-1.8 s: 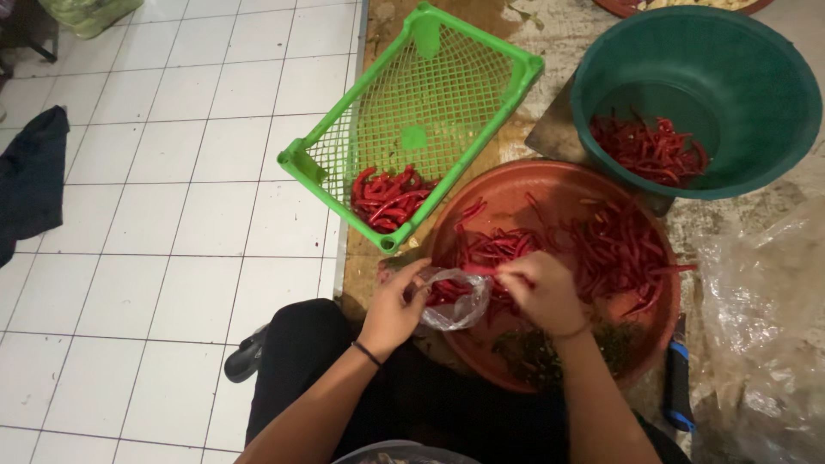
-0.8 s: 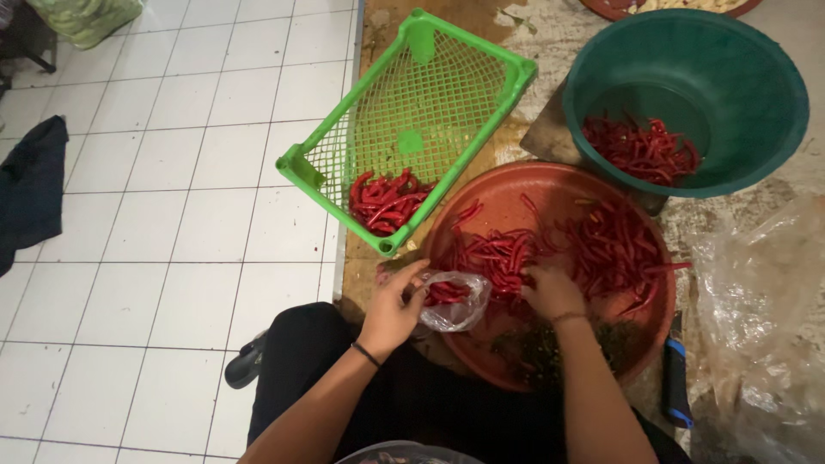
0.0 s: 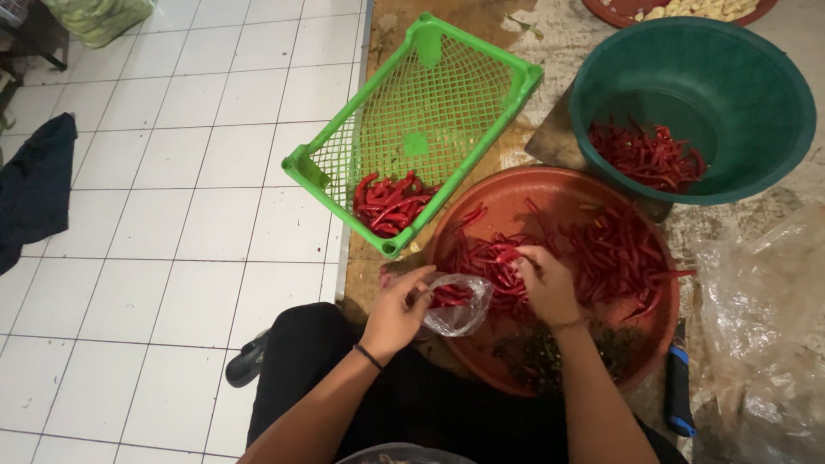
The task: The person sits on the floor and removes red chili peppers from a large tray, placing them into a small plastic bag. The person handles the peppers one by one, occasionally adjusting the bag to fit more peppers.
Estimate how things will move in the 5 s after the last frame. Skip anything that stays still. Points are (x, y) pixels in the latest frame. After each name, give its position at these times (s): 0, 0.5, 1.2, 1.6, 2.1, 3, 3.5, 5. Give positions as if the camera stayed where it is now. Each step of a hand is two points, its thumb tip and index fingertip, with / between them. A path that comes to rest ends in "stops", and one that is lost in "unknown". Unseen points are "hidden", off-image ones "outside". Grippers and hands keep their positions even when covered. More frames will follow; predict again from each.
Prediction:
red chili pepper: (511, 255) (450, 294) (450, 301) (449, 299) hidden hidden hidden hidden
red chili pepper: hidden hidden hidden hidden hidden (502, 272) (448, 313) hidden
left hand: (429, 298)/(432, 267) (439, 302)/(437, 288) (434, 302)/(437, 278) (425, 296)/(432, 275) (425, 298)/(433, 277) (426, 298)/(434, 277) (422, 296)/(430, 274) (390, 306)/(358, 274)
right hand: (523, 261)/(516, 251) (466, 305)/(463, 284) (465, 307)/(459, 294) (468, 301)/(465, 287) (514, 293)/(513, 284) (507, 280)/(501, 276) (462, 328)/(454, 320) (549, 249)/(537, 250)

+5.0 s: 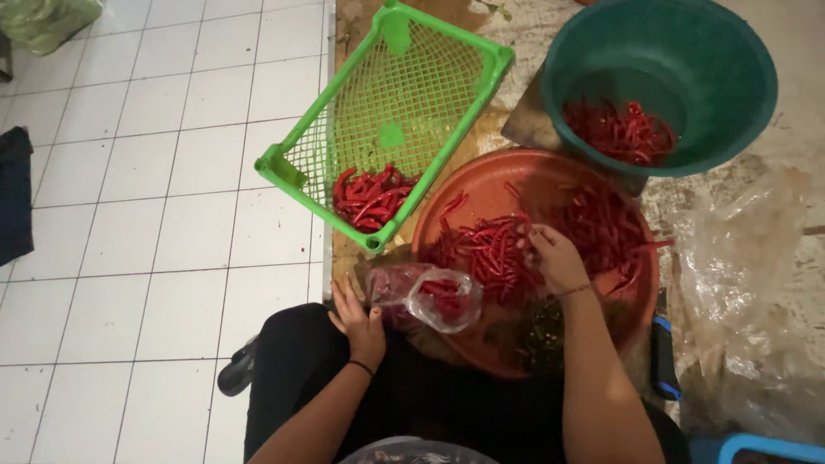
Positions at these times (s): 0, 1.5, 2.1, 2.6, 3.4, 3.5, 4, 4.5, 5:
small clear plastic bag of chilies: (428, 295) (428, 295) (425, 293) (427, 285) (411, 286) (409, 279) stops
left hand: (380, 300)/(344, 271) (422, 313)/(392, 281) (415, 291)/(391, 259) (452, 285)/(424, 250) (413, 227)/(415, 220) (404, 222)/(405, 217) (394, 225)/(398, 225) (392, 229)/(397, 229) (386, 232)/(389, 237)
right hand: (533, 231)/(521, 232) (544, 209)/(549, 202) (493, 275)/(491, 267) (492, 254)/(516, 226) (445, 228)/(441, 225) (447, 217)/(443, 212) (445, 208)/(439, 204) (451, 225)/(445, 215) (459, 277)/(443, 258)

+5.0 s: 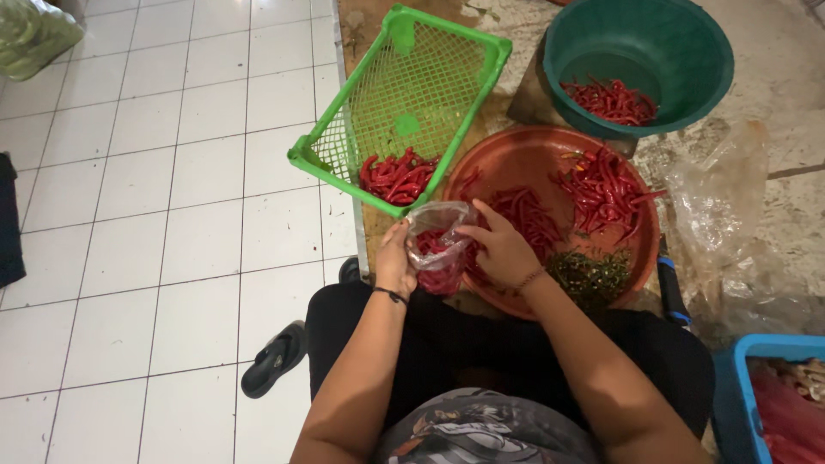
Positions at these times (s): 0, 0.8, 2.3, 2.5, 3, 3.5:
left hand: (405, 215)/(408, 220) (419, 221)/(414, 213) (350, 261)/(376, 259) (349, 256)/(376, 255) (346, 250)/(373, 249) (348, 250)/(374, 248)
right hand: (478, 249)/(463, 232) (514, 217)/(499, 205) (536, 273)/(542, 266) (552, 249)/(555, 244) (579, 234)/(575, 236) (566, 239)/(566, 233)

